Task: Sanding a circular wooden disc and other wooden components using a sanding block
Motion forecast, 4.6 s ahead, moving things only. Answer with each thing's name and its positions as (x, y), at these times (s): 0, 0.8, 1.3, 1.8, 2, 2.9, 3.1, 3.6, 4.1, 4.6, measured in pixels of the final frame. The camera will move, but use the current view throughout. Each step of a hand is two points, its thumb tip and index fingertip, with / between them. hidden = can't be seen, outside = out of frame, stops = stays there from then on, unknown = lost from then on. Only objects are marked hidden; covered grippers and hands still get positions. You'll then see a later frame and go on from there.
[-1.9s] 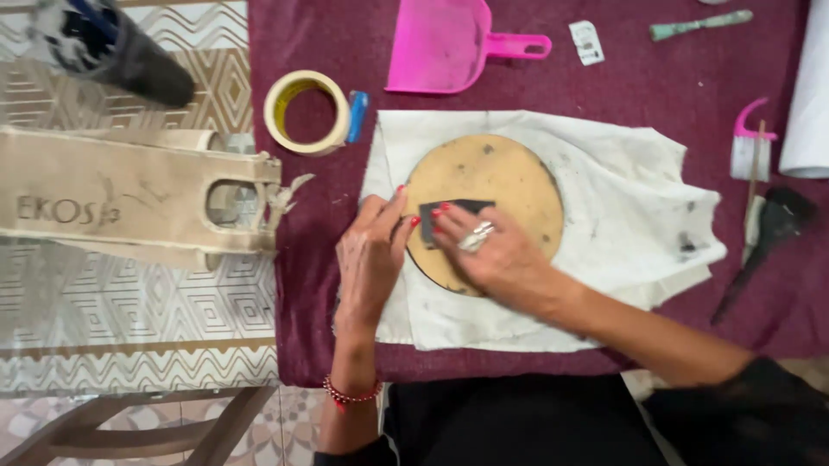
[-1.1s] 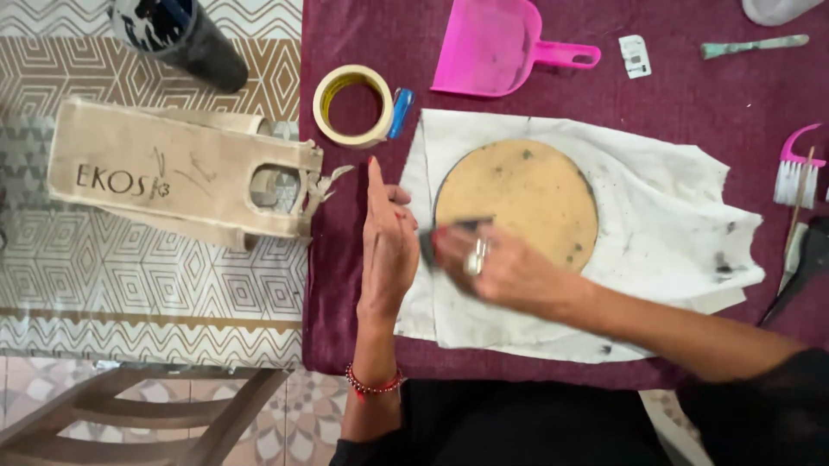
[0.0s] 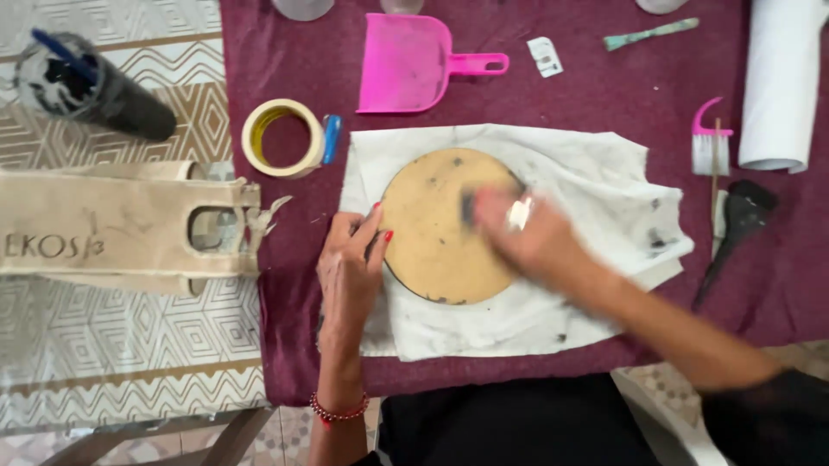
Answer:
dark gray sandpaper piece: (477, 207) (463, 270) (463, 149) (427, 191) (422, 252) (392, 224) (408, 211) (461, 197) (414, 248) (586, 102)
left hand: (389, 232)/(379, 204) (392, 230)/(382, 203) (389, 233)/(380, 207) (387, 234)/(380, 208) (377, 228)/(376, 204) (338, 217)/(314, 180) (366, 223)/(340, 185) (386, 228)/(379, 202) (384, 225)/(380, 202) (375, 225)/(353, 192)
right hand: (493, 224)/(470, 215) (482, 268)/(463, 260) (466, 177)/(459, 159) (430, 215)/(415, 206) (444, 234)/(428, 230) (394, 266)/(380, 253) (424, 298)/(410, 286) (464, 253)/(449, 242) (431, 258)/(414, 251) (601, 126)/(628, 71)

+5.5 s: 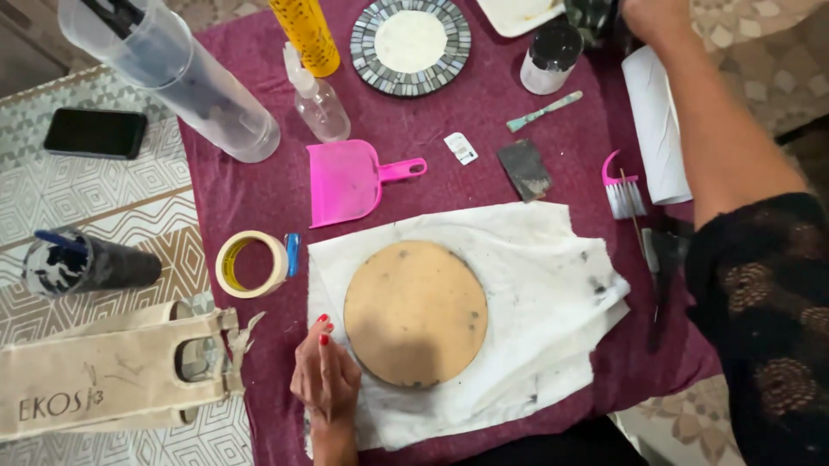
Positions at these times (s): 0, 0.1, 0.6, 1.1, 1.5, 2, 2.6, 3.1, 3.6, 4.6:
black-and-white stained rag: hidden hidden (405, 309) (398, 311) (473, 271) (392, 282) (529, 255) (558, 280) (575, 225) (505, 108)
white jar with black lid: (551, 58) (551, 58) (551, 58) (551, 58) (551, 58) (551, 58) (551, 58) (551, 58) (551, 58) (562, 87)
left hand: (328, 340)/(321, 335) (322, 338)/(319, 330) (321, 325)/(300, 305) (335, 323)/(311, 298) (349, 318)/(325, 293) (332, 322)/(315, 294) (340, 317)/(330, 293) (340, 324)/(329, 296) (577, 245)/(540, 169) (524, 153)/(470, 89)

